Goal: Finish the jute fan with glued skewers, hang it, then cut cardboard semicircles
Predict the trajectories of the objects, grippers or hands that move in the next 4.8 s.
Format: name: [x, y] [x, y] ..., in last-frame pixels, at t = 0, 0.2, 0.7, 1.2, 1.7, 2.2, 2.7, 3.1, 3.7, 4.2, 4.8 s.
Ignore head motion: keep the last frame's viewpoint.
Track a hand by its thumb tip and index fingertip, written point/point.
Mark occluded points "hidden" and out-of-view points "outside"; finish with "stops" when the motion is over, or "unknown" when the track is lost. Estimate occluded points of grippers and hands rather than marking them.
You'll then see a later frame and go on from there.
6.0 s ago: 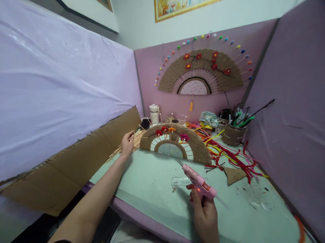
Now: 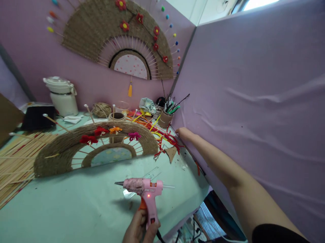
pink hot glue gun: hidden hidden hidden [153, 182] [207, 176] [222, 182] [218, 182] [214, 183] [145, 191] [145, 192] [142, 194]
small white bead: hidden hidden hidden hidden hidden hidden hidden [181, 156] [104, 180] [113, 178] [116, 182]

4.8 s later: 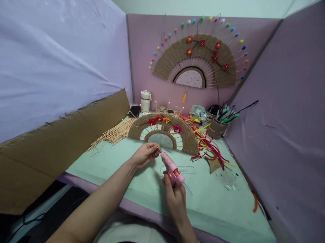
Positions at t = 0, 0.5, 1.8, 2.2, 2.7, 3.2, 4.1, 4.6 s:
pink hot glue gun: [173, 169] [172, 169] [173, 169] [173, 169] [173, 169] [173, 169] [211, 182] [209, 179]
small white bead: [159, 148] [159, 148] [158, 148] [158, 148] [158, 148] [158, 147] [119, 124] [118, 128]
left hand: [160, 146]/[159, 149] [160, 146]/[160, 150] [159, 147]/[159, 150] [159, 147]/[159, 149] [159, 146]/[159, 149] [159, 146]/[159, 149] [120, 125]/[120, 125] [120, 127]/[119, 128]
right hand: [166, 175]/[165, 170] [166, 175]/[163, 175] [166, 176]/[165, 172] [167, 176]/[165, 171] [167, 176]/[164, 172] [166, 176]/[164, 172] [198, 181]/[193, 180] [200, 179]/[194, 179]

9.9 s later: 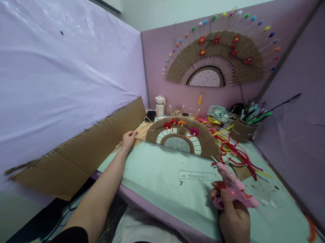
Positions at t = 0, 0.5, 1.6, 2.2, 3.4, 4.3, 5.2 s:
pink hot glue gun: [234, 187] [234, 187] [235, 187] outside outside outside [229, 187]
left hand: [136, 131]/[138, 133] [136, 131]/[138, 134] [132, 129]/[133, 130] [200, 166]/[199, 171] [262, 150]/[262, 151] [266, 152]/[270, 153] [199, 154]/[196, 153]
right hand: [222, 187]/[216, 186] [222, 186]/[216, 186] [222, 187]/[216, 186] [296, 219]/[283, 212] outside outside [220, 188]/[211, 187]

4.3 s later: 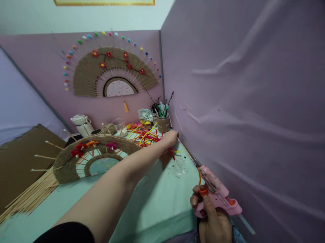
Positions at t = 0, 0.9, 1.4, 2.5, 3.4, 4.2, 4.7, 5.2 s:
pink hot glue gun: [216, 193] [139, 195] [144, 194] [142, 197] stops
small white bead: hidden [111, 175] [118, 177] [117, 178] [115, 179] stops
left hand: [176, 137]/[178, 137] [113, 175]/[111, 176] [118, 177]/[117, 178] [115, 180]/[118, 178] [113, 180]/[116, 180] [112, 178]/[116, 178] [113, 178]/[117, 180] [111, 180]/[116, 180]
right hand: [203, 193]/[199, 190] [129, 205]/[129, 205] [133, 203]/[132, 204] [131, 208]/[131, 208] [131, 210]/[131, 209] [131, 211]/[130, 214] [130, 211]/[130, 217] [131, 210]/[130, 218]

